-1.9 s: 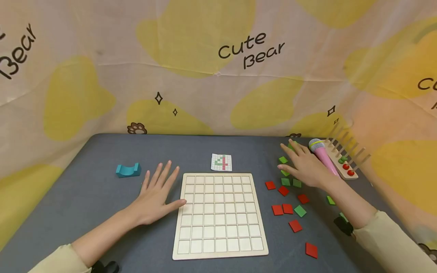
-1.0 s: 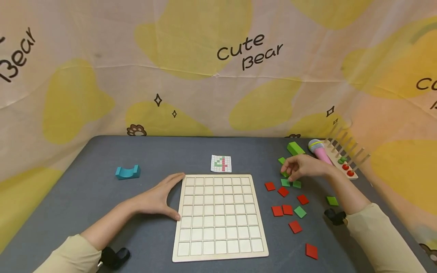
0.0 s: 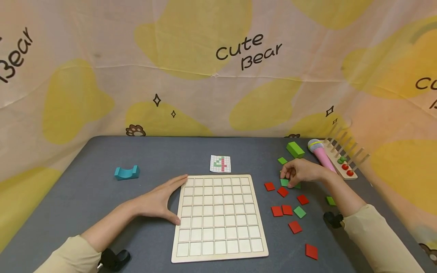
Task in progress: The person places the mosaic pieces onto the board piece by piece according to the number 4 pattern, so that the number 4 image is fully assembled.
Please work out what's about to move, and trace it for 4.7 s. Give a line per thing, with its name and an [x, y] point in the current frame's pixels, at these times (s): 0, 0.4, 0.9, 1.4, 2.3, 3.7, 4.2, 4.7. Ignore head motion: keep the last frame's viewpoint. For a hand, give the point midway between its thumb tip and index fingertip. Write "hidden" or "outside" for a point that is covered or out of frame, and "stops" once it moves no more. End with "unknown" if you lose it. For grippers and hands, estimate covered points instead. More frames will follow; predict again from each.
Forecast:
green square mosaic tile: [285, 183] [284, 183] [285, 183] [268, 174] [231, 177] [227, 181] stops
right hand: [284, 184] [283, 184] [283, 182] [265, 174] [227, 174] [223, 180] [222, 180] [239, 172]

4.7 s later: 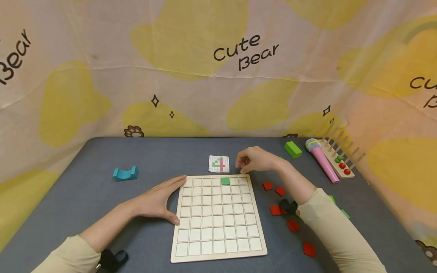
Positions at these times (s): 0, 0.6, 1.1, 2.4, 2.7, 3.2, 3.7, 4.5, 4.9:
green square mosaic tile: [294, 183] [294, 183] [294, 183] [294, 183] [294, 182] [290, 180] [273, 175] [239, 174] [229, 174]
right hand: [237, 171] [274, 172] [292, 178] [293, 183] [292, 182] [288, 179] [271, 174] [236, 173] [226, 172]

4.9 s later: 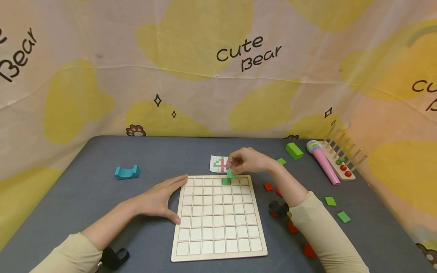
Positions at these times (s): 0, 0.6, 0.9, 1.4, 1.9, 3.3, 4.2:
green square mosaic tile: [231, 174] [220, 180] [216, 183] [217, 188] stops
right hand: [228, 172] [216, 178] [214, 181] [214, 186] [214, 188] [224, 175] [272, 158]

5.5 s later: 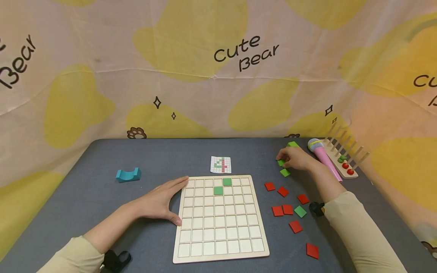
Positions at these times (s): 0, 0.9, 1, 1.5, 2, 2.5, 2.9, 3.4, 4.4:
lime green square mosaic tile: [281, 162] [278, 160] [275, 159] [257, 160] [231, 170] [212, 180] [204, 189] [207, 195] [208, 201]
right hand: [278, 164] [276, 160] [272, 159] [253, 160] [228, 169] [209, 179] [202, 188] [204, 193] [205, 198]

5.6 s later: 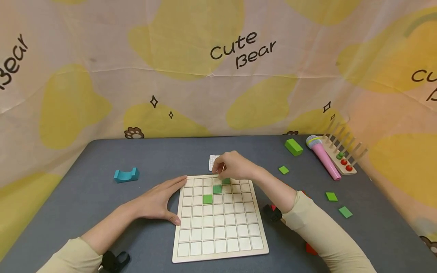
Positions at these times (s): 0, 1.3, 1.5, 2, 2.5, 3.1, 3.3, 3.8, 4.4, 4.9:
lime green square mosaic tile: [283, 170] [283, 170] [283, 170] [283, 170] [284, 171] [284, 170] [281, 170] [264, 168] [231, 177] [212, 188]
right hand: [214, 177] [279, 167] [280, 168] [281, 171] [283, 172] [283, 170] [279, 169] [261, 167] [229, 178] [209, 189]

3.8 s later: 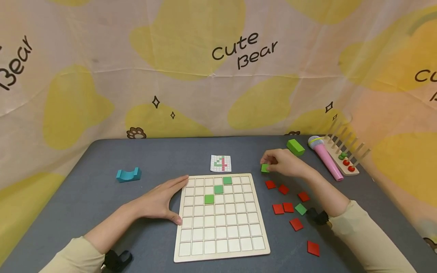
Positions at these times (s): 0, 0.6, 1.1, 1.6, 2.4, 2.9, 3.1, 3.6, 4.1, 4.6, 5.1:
lime green square mosaic tile: [265, 168] [233, 178] [213, 188] [200, 196] [198, 202] [198, 210] stops
right hand: [262, 167] [230, 178] [210, 189] [197, 195] [194, 201] [196, 207] [196, 208] [197, 208] [196, 208] [207, 186] [254, 170]

